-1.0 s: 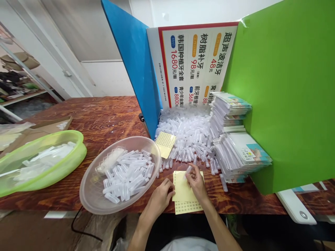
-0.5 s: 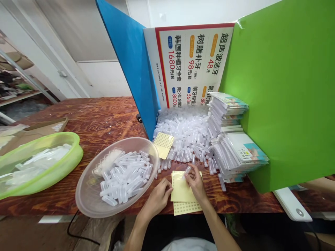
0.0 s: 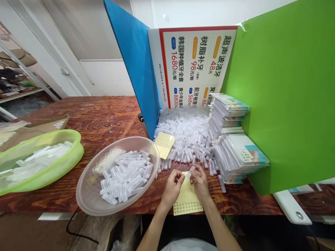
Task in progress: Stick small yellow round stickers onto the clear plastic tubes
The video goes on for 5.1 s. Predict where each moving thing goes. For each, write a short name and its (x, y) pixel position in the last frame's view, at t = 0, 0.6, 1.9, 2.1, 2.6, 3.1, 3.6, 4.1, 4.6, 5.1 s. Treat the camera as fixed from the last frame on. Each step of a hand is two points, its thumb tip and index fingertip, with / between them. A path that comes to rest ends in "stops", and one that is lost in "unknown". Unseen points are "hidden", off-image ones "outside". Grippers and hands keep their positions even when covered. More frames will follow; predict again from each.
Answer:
left hand: (184, 175)/(184, 179) (189, 172)/(189, 176) (190, 173)/(190, 177) (190, 173)/(190, 177) (190, 173)/(190, 175) (193, 174)/(192, 177) (186, 180)/(187, 178) (127, 181)/(128, 176) (173, 192)/(175, 191) (172, 190)/(175, 192)

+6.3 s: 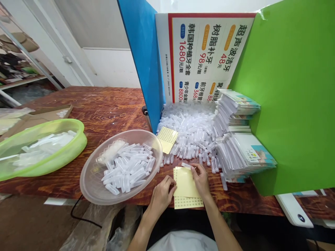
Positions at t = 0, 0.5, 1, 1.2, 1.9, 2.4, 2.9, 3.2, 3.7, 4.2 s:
clear plastic tube: (187, 165) (187, 166) (186, 170) (184, 170) (183, 171) stops
left hand: (174, 186)/(176, 187) (174, 184)/(175, 186) (173, 182)/(174, 185) (172, 182)/(173, 185) (173, 182)/(174, 185) (180, 173)/(180, 177) (180, 172)/(180, 176) (180, 172)/(180, 176) (181, 172)/(180, 175) (183, 174)/(182, 174)
right hand: (192, 167)/(190, 166) (193, 167)/(190, 166) (190, 170)/(189, 169) (189, 173)/(185, 167) (188, 173)/(183, 171) stops

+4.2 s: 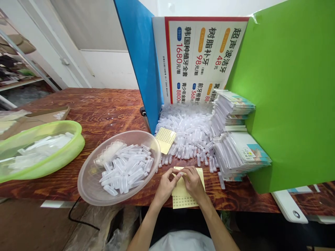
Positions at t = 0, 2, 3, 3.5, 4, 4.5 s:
clear plastic tube: hidden (192, 162) (198, 165) (193, 165) stops
right hand: (184, 174)/(180, 172) (191, 161)/(190, 156) (197, 167)/(198, 157) (190, 169)/(193, 158) stops

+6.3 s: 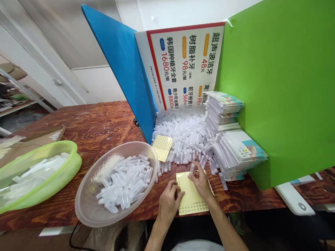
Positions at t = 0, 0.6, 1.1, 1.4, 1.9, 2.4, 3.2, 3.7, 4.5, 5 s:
clear plastic tube: (192, 168) (189, 171) (185, 174) (182, 176) (182, 177) (182, 177) (172, 174) hidden hidden hidden
left hand: (181, 191)/(180, 192) (178, 189)/(181, 191) (177, 182)/(177, 187) (178, 177)/(179, 181) (179, 176)/(179, 180) (180, 177)/(180, 176) (167, 181)/(167, 177) (155, 187)/(156, 184) (181, 193)/(182, 192) (180, 190)/(182, 191)
right hand: (190, 174)/(191, 162) (190, 175)/(188, 163) (188, 178)/(184, 168) (188, 180)/(180, 174) (188, 180)/(180, 175) (188, 180)/(180, 175) (191, 176)/(185, 169) (206, 165)/(205, 159) (191, 172)/(193, 170) (190, 172)/(193, 172)

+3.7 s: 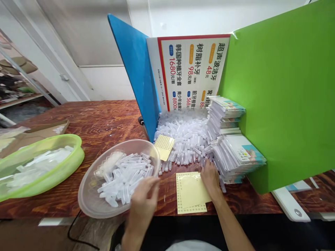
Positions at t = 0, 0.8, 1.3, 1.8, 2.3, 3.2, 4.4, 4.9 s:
clear plastic tube: hidden (193, 174) (192, 174) (192, 174) (191, 175) (186, 178) (183, 183) hidden
left hand: (157, 184)/(159, 181) (181, 193)/(182, 193) (180, 190)/(182, 191) (180, 190)/(182, 191) (180, 188)/(182, 191) (183, 177)/(182, 180) (181, 180)/(182, 188) (133, 176)/(131, 168)
right hand: (206, 167)/(205, 162) (192, 173)/(194, 172) (191, 173)/(194, 173) (190, 174)/(192, 171) (189, 176)/(188, 172) (185, 180)/(182, 177) (184, 183)/(179, 180) (201, 164)/(200, 160)

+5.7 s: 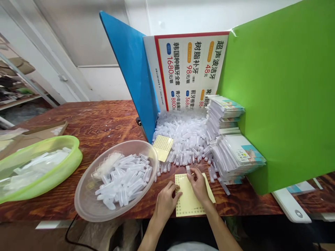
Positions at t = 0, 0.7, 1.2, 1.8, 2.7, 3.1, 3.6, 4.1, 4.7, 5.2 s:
clear plastic tube: (188, 171) (187, 172) (186, 172) (186, 172) (186, 173) (186, 172) (180, 179) stops
left hand: (179, 192)/(180, 191) (178, 190)/(180, 192) (179, 190)/(180, 192) (179, 189)/(180, 190) (177, 188)/(178, 189) (177, 187)/(178, 189) (177, 177)/(177, 181) stops
right hand: (188, 173)/(188, 170) (187, 175)/(187, 172) (187, 174)/(186, 172) (186, 175)/(186, 173) (186, 175)/(185, 173) (186, 175)/(185, 173) (185, 180)/(179, 178) stops

